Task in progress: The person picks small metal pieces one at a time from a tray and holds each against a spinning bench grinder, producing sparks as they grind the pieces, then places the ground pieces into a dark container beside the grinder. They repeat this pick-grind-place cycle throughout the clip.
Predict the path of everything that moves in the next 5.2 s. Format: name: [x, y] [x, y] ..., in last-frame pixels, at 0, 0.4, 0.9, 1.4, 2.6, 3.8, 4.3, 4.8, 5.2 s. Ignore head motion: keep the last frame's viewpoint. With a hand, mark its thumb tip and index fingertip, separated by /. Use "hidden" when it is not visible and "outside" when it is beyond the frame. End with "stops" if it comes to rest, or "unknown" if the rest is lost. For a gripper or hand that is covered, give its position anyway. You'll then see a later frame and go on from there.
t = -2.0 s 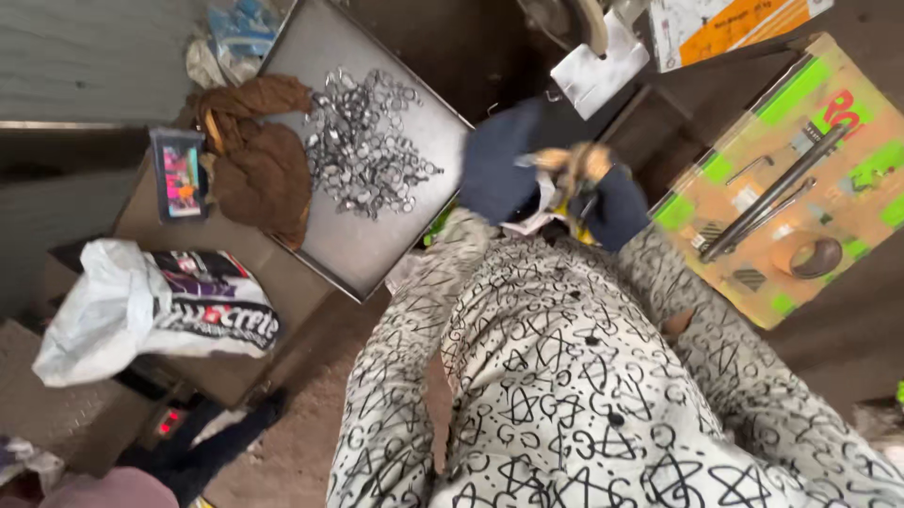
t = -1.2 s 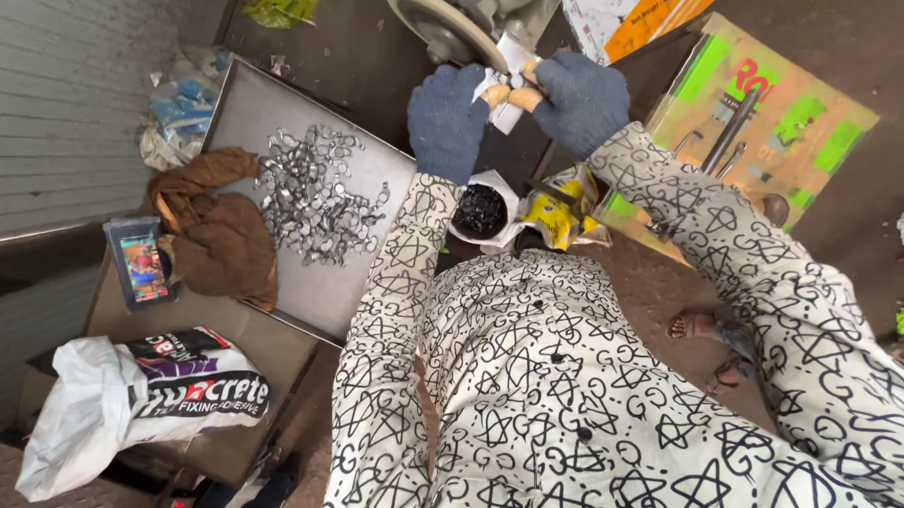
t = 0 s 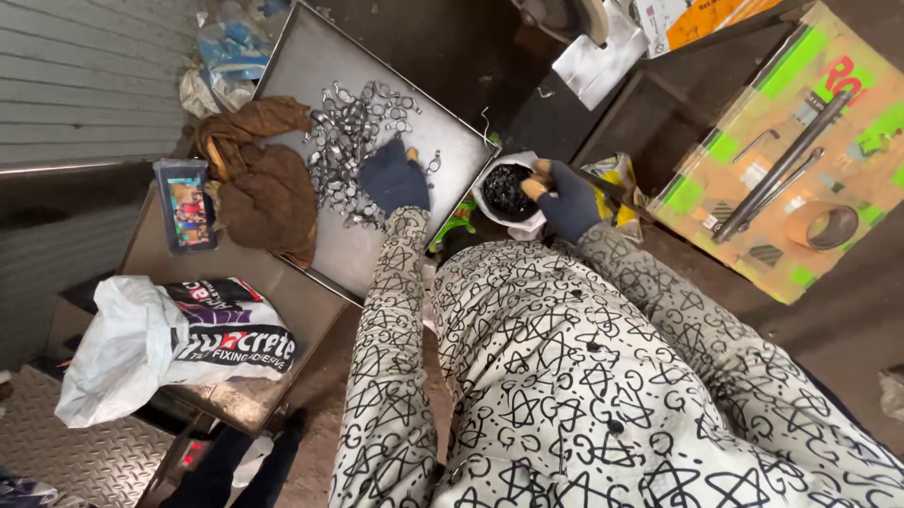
small silver metal piece: hidden [531, 148] [582, 61] [584, 64] hidden hidden hidden hidden hidden
left hand: [411, 150]/[397, 138] [512, 149]/[503, 118] [561, 72]/[544, 62] [564, 96]/[564, 74] [550, 81]/[551, 47] [561, 81]/[562, 48] [552, 82]/[550, 54] [567, 126]/[573, 99] [421, 138]/[413, 127]
right hand: [524, 181]/[535, 159] [548, 153]/[544, 130] [582, 84]/[600, 64] [599, 70]/[597, 42] [592, 81]/[599, 54] [580, 102]/[604, 86] [588, 86]/[605, 58] [620, 92]/[615, 82] [544, 210]/[534, 205]

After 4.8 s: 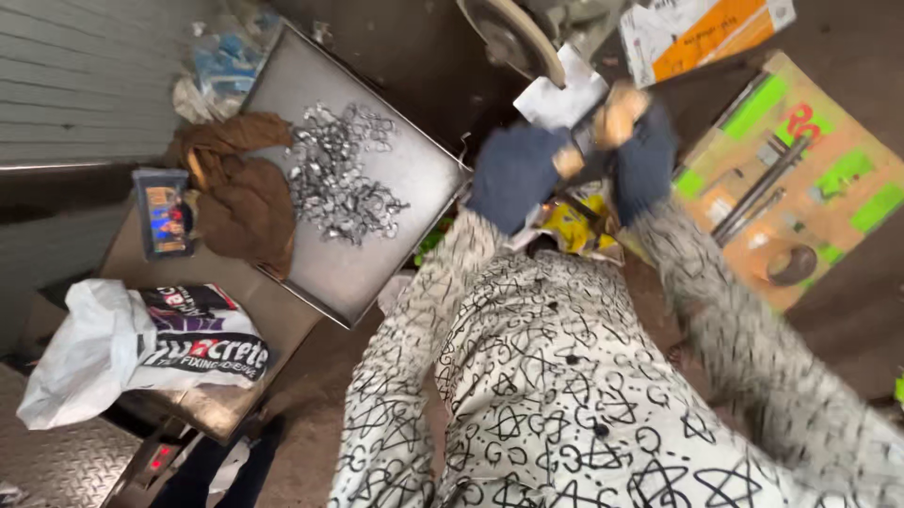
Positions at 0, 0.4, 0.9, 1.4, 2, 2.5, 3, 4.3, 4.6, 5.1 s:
small silver metal piece: hidden hidden [529, 168] [567, 92] [569, 87] hidden hidden hidden hidden hidden
small silver metal piece: hidden hidden hidden hidden hidden hidden hidden [561, 215] [565, 254] hidden
left hand: [544, 153]/[550, 128] [404, 156]/[396, 145] [519, 150]/[522, 129] [537, 106]/[536, 86] [536, 117]/[544, 80] [372, 146]/[353, 131] [545, 133]/[563, 89] [456, 134]/[440, 103] [411, 149]/[406, 134] [443, 163]/[430, 141]
right hand: [594, 125]/[589, 114] [521, 234]/[512, 228] [534, 190]/[541, 164] [566, 116]/[582, 92] [581, 98]/[569, 74] [536, 202]/[555, 189] [589, 134]/[603, 110] [589, 170]/[555, 163] [634, 219]/[547, 196] [508, 198]/[508, 180]

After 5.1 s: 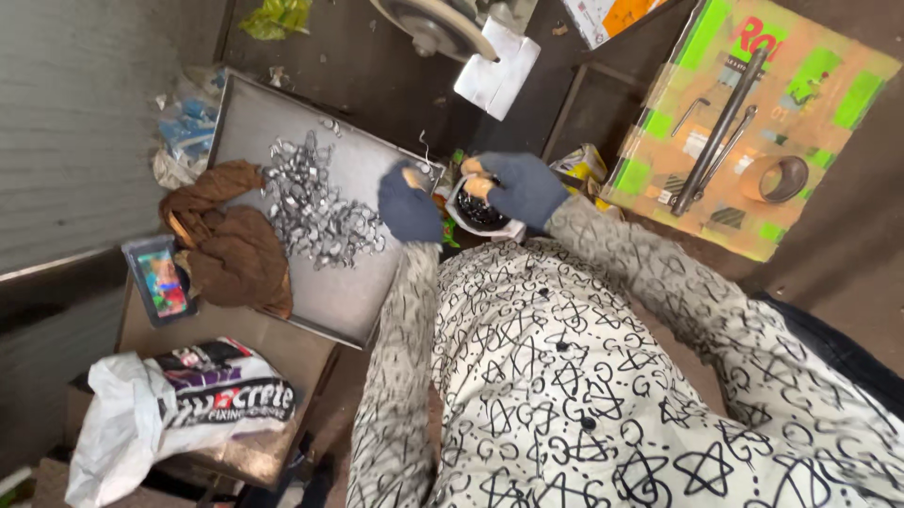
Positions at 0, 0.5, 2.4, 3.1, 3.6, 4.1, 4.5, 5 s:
small silver metal piece: hidden hidden hidden [443, 202] [469, 136] [499, 60] [503, 61] [550, 184]
left hand: [405, 165]/[387, 147] [450, 164]/[408, 132] [377, 101]/[325, 78] [454, 178]/[441, 148] [500, 181]/[491, 156] [475, 88]/[474, 59] [482, 87]/[477, 60] [480, 161]/[449, 125]
right hand: [471, 181]/[468, 164] [496, 191]/[489, 190] [529, 162]/[514, 170] [482, 204]/[473, 174] [507, 204]/[502, 180] [504, 85]/[515, 62] [515, 74]/[506, 49] [539, 134]/[522, 140]

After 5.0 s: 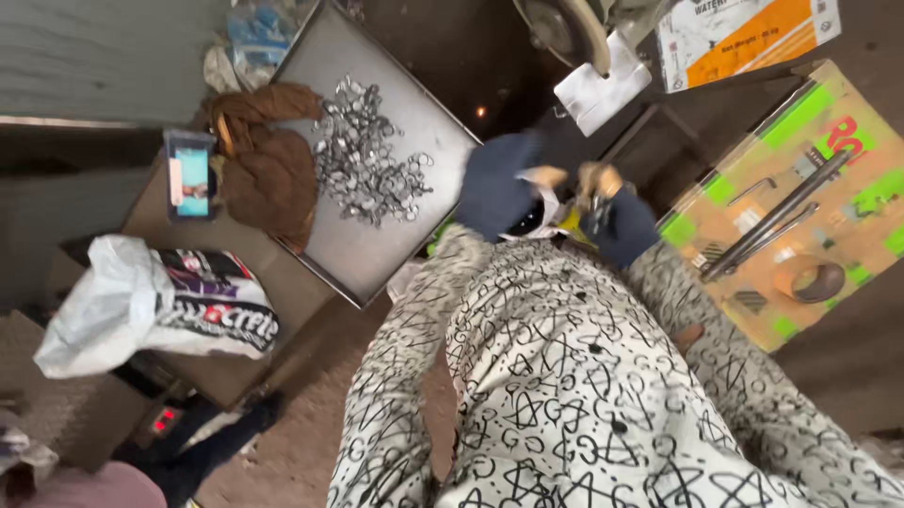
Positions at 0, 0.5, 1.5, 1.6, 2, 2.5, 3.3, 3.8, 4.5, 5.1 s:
left hand: [543, 169]/[528, 124] [537, 167]/[541, 131] [583, 118]/[592, 85] [582, 161]/[590, 118] [454, 176]/[455, 146] [571, 97]/[572, 71] [587, 151]/[579, 115] [467, 145]/[466, 115] [567, 101]/[567, 78] [575, 116]/[585, 84]
right hand: [607, 162]/[587, 161] [557, 198]/[546, 160] [620, 88]/[626, 65] [628, 115]/[624, 105] [528, 200]/[538, 185] [597, 107]/[619, 91] [628, 134]/[621, 121] [519, 207]/[522, 183] [604, 106]/[622, 87] [623, 93]/[629, 65]

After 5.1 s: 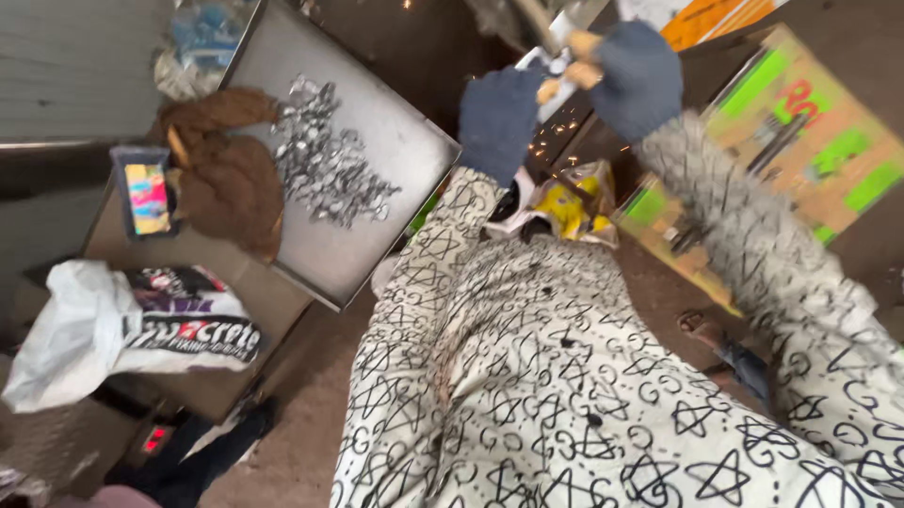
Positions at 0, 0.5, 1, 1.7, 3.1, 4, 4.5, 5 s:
small silver metal piece: hidden hidden hidden hidden [382, 145] [484, 102] [561, 70] [555, 66]
left hand: [535, 99]/[542, 65] [383, 136]/[375, 110] [528, 86]/[523, 58] [536, 86]/[543, 62] [525, 79]/[523, 53] [411, 133]/[402, 115] [529, 90]/[527, 49] [532, 87]/[531, 53]
right hand: [579, 71]/[582, 42] [493, 192]/[485, 186] [551, 91]/[571, 73] [577, 70]/[572, 41] [564, 88]/[579, 61] [507, 186]/[516, 172] [555, 88]/[575, 68] [572, 77]/[564, 49]

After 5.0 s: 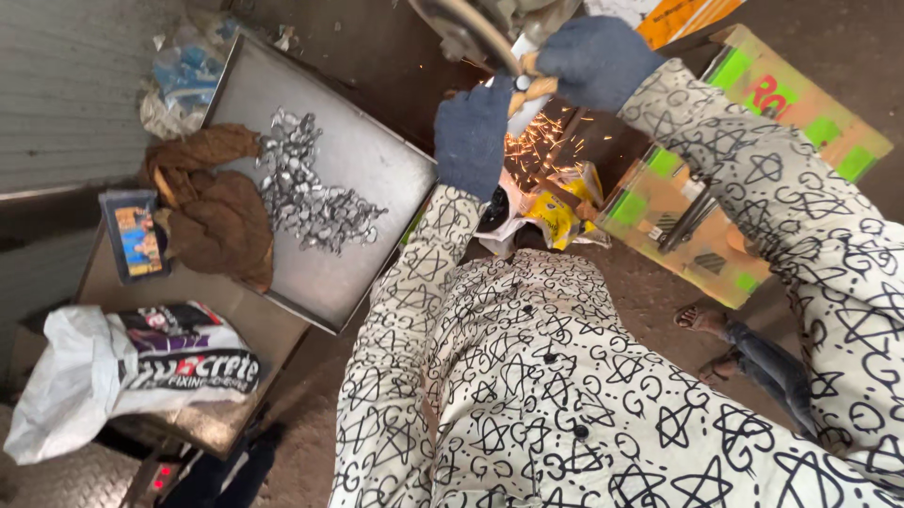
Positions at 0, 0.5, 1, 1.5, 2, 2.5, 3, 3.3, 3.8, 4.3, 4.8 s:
small silver metal piece: [523, 83] [526, 216] hidden hidden hidden hidden hidden hidden hidden hidden hidden
small silver metal piece: hidden hidden hidden [532, 78] [523, 80] [532, 214] hidden hidden hidden hidden hidden
small silver metal piece: hidden hidden hidden hidden hidden hidden [457, 179] [528, 84] [525, 82] [539, 201] hidden
left hand: [504, 102]/[500, 71] [391, 111]/[363, 82] [400, 148]/[394, 125] [509, 96]/[502, 66] [501, 102]/[502, 72] [466, 143]/[458, 119] [467, 178]/[470, 132] [506, 99]/[498, 65] [502, 105]/[505, 70] [463, 157]/[445, 126] [459, 167]/[472, 148]
right hand: [541, 91]/[531, 66] [545, 175]/[520, 180] [467, 210]/[468, 191] [528, 106]/[544, 80] [541, 93]/[537, 68] [536, 165]/[518, 168] [484, 206]/[492, 184] [521, 106]/[542, 80] [542, 88]/[535, 64] [555, 159]/[537, 159] [498, 181]/[501, 151]

